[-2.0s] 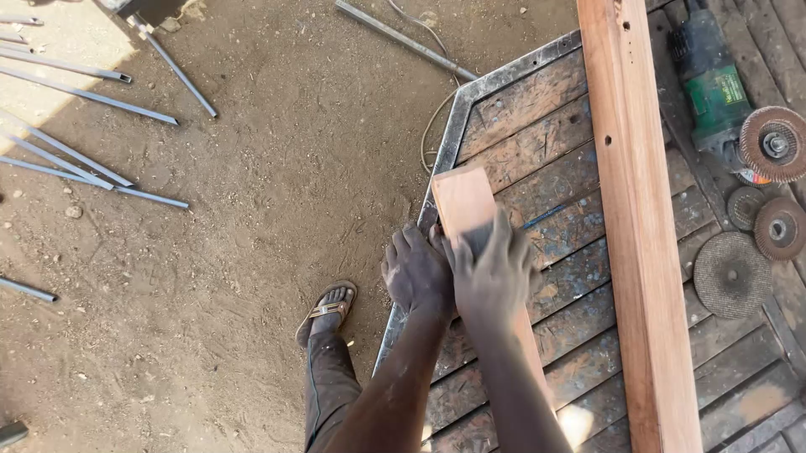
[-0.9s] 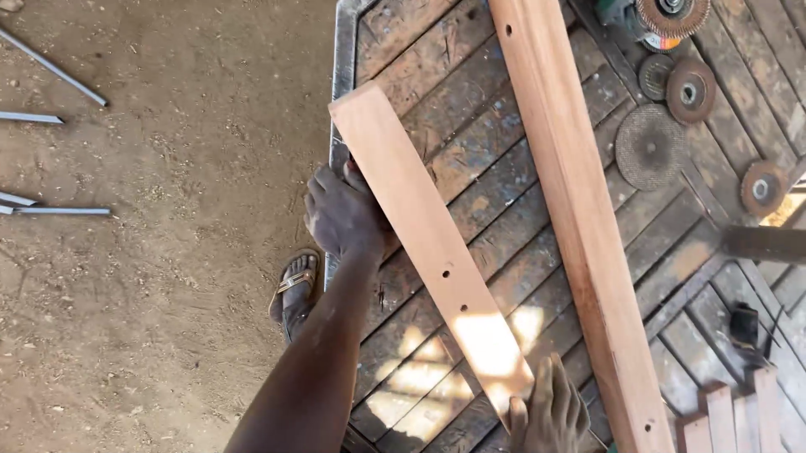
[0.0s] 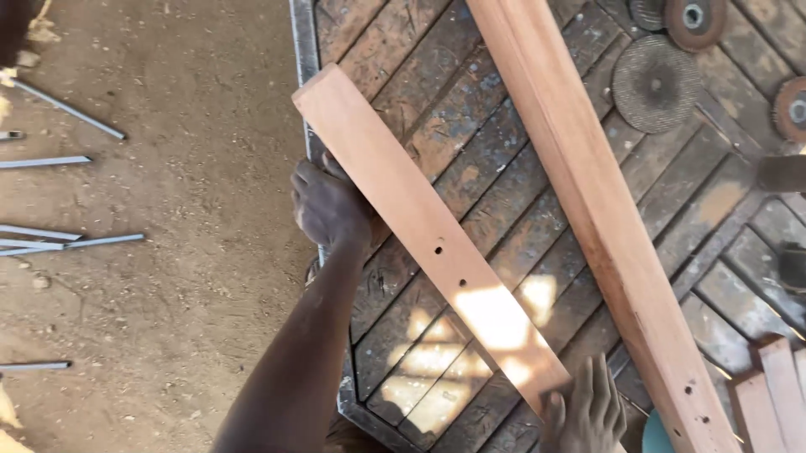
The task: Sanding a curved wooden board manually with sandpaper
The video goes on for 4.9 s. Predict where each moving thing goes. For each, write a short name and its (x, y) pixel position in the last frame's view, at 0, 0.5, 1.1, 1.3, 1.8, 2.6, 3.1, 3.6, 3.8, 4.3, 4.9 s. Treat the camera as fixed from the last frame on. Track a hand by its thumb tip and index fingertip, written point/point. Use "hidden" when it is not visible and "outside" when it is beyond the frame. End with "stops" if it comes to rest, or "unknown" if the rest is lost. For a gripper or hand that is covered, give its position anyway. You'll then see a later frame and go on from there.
dark grey sandpaper piece: (573, 400) (497, 322) (553, 410) (555, 418) (572, 432) outside (608, 434) (630, 452) stops
left hand: (324, 154)/(313, 171) (321, 158)/(308, 172) (286, 185)/(280, 162) (292, 196)/(304, 159) (488, 281)/(507, 198) (512, 254)/(493, 253) (520, 237)/(506, 237) (518, 231)/(515, 217) (509, 234)/(508, 214) stops
right hand: (556, 395)/(588, 359) (465, 313)/(493, 268) (526, 408)/(562, 370) (528, 411)/(562, 374) (536, 417)/(568, 378) (611, 446)/(624, 424) (604, 391)/(620, 376) (476, 371)/(471, 339) (480, 387)/(468, 343) (474, 365)/(465, 341) (477, 382)/(465, 353)

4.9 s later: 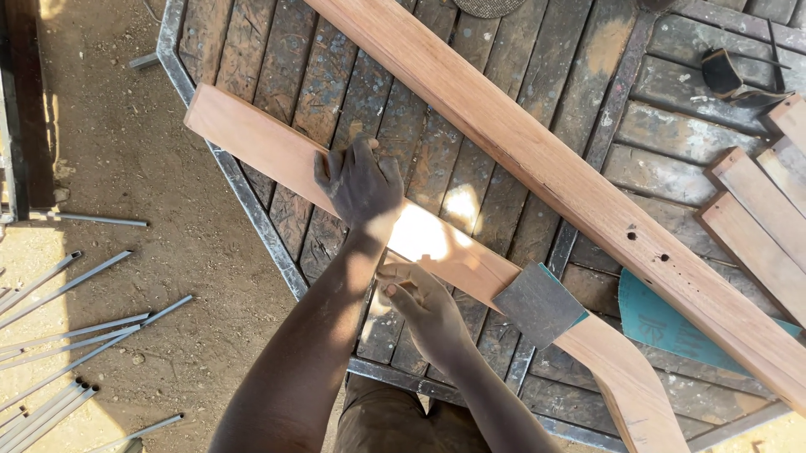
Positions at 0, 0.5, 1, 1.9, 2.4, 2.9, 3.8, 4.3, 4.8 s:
dark grey sandpaper piece: (540, 306) (499, 278) (479, 266) (596, 342) (597, 357) (625, 387) (629, 385) (596, 359) (582, 345)
left hand: (382, 157)/(377, 145) (384, 148)/(378, 143) (390, 150)/(386, 154) (392, 153)/(381, 164) (404, 207)/(367, 193) (475, 312)/(449, 294) (470, 286)/(439, 294) stops
right hand: (387, 291)/(380, 273) (493, 258)/(502, 254) (460, 250)/(474, 231) (574, 330)/(592, 297) (571, 333)/(594, 302) (580, 356)/(597, 315) (597, 358)/(606, 316) (565, 327)/(567, 288) (554, 311)/(560, 280)

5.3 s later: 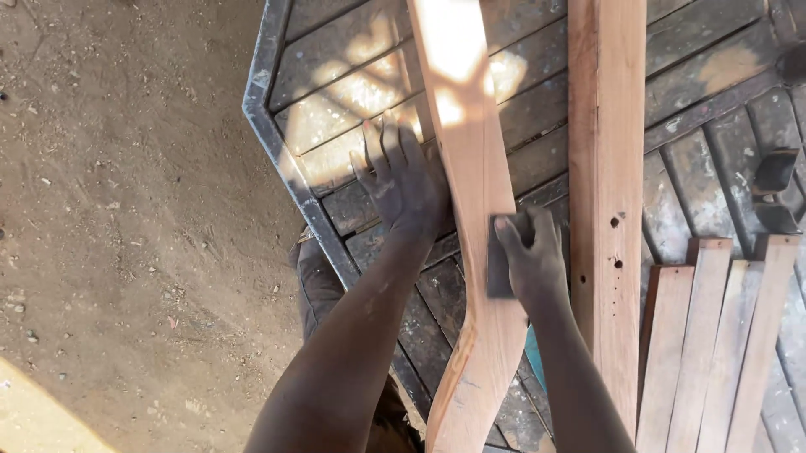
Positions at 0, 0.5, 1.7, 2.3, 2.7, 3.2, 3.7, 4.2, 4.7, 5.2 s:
dark grey sandpaper piece: (510, 252) (501, 192) (486, 283) (473, 222) (469, 213) (452, 193) (455, 179) (454, 174) (457, 189) (451, 172)
left hand: (436, 151)/(401, 122) (431, 148)/(401, 123) (409, 153)/(404, 124) (414, 140)/(402, 118) (416, 141)/(401, 120) (421, 145)/(402, 120) (423, 145)/(401, 123) (426, 145)/(401, 119) (427, 149)/(401, 121) (418, 147)/(401, 122)
right hand: (498, 224)/(519, 221) (488, 158)/(511, 147) (470, 260)/(508, 234) (451, 194)/(492, 177) (446, 187)/(489, 165) (424, 173)/(484, 132) (428, 152)/(498, 107) (424, 154)/(489, 105) (428, 169)/(493, 123) (418, 153)/(484, 104)

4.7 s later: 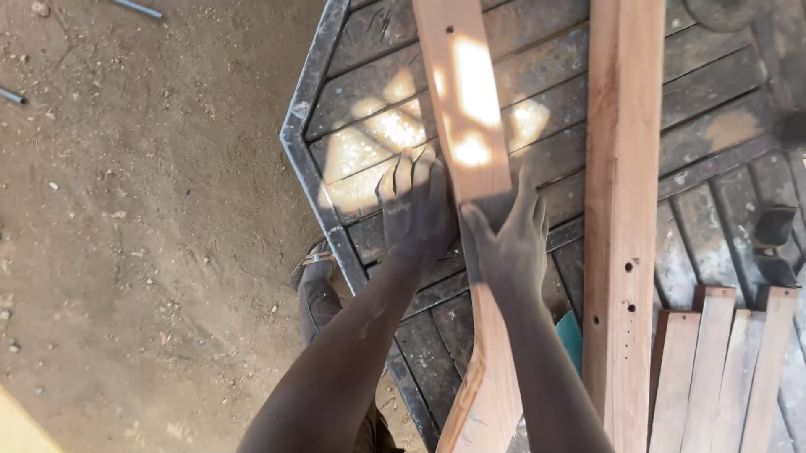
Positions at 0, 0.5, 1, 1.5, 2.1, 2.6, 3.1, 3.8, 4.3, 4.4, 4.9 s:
dark grey sandpaper piece: (489, 229) (481, 212) (500, 170) (509, 222) (507, 205) (508, 230) (517, 264) (518, 233) (517, 257) (521, 301) (515, 231)
left hand: (459, 188)/(436, 161) (450, 186)/(436, 162) (447, 186)/(445, 161) (444, 186)/(442, 162) (440, 184)/(441, 159) (441, 185)/(443, 158) (444, 190)/(443, 165) (444, 181)/(443, 158) (447, 182)/(444, 156) (447, 183)/(441, 157) (459, 198)/(442, 152)
right hand: (462, 209)/(526, 170) (452, 193)/(516, 151) (490, 132)/(533, 105) (508, 183)/(540, 168) (498, 169)/(530, 164) (503, 192)/(539, 185) (507, 235)/(542, 228) (501, 196)/(552, 191) (508, 220)/(555, 215) (517, 264)/(559, 268) (514, 189)/(558, 199)

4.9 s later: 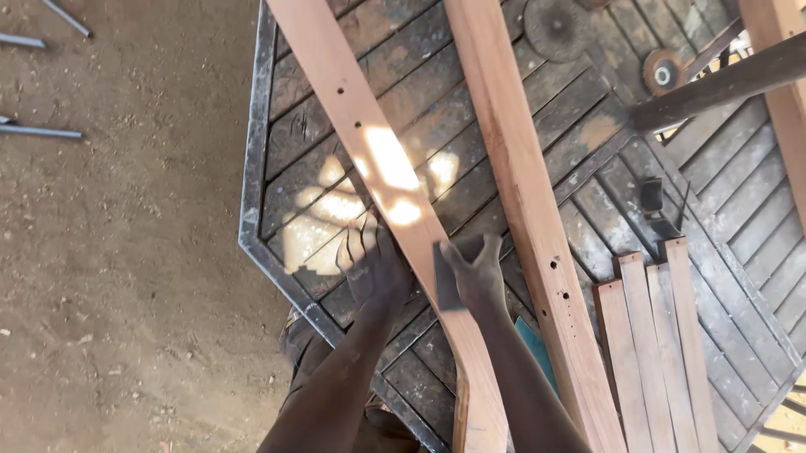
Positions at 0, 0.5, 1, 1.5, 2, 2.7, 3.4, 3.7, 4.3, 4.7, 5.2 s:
dark grey sandpaper piece: (457, 271) (454, 266) (454, 268) (439, 249) (446, 269) (474, 348) (473, 335) (465, 330) (498, 399) (417, 250) (440, 306)
left hand: (407, 254)/(382, 221) (393, 243)/(381, 221) (384, 236)/(373, 215) (386, 246)/(379, 221) (383, 244)/(376, 220) (463, 349)/(438, 329) (479, 388)/(466, 353) (477, 377)/(475, 345) (482, 415)/(493, 401) (419, 288)/(423, 262) (448, 347)/(444, 319)
right hand: (446, 241)/(484, 234) (441, 236)/(481, 233) (443, 236)/(482, 235) (420, 231)/(459, 211) (428, 244)/(466, 231) (477, 402)/(477, 362) (474, 369)/(476, 343) (477, 359)/(468, 344) (503, 421)/(493, 394) (437, 279)/(409, 251) (452, 345)/(439, 313)

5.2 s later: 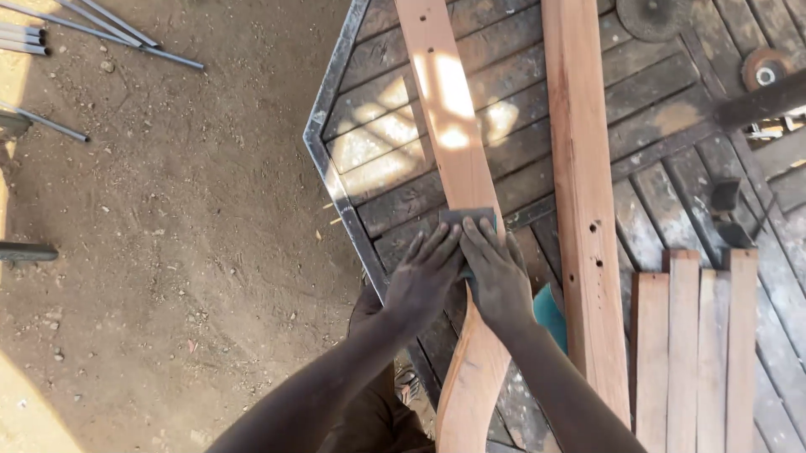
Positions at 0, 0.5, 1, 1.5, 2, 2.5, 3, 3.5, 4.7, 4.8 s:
dark grey sandpaper piece: (467, 232) (438, 138) (453, 215) (501, 306) (501, 298) (498, 291) (497, 295) (453, 135) (486, 219) (489, 238)
left hand: (466, 274)/(468, 245) (416, 168)/(418, 156) (425, 218)/(428, 201) (492, 364)/(501, 316) (492, 328)/(495, 310) (484, 326)/(490, 297) (492, 325)/(496, 294) (451, 172)/(445, 157) (483, 240)/(487, 217) (488, 263)/(492, 238)
right hand: (470, 274)/(465, 236) (435, 166)/(415, 136) (480, 213)/(485, 205) (515, 305)/(518, 288) (501, 339)/(497, 301) (506, 330)/(501, 308) (505, 327)/(491, 290) (467, 161)/(453, 139) (492, 245)/(486, 212) (495, 261)/(489, 230)

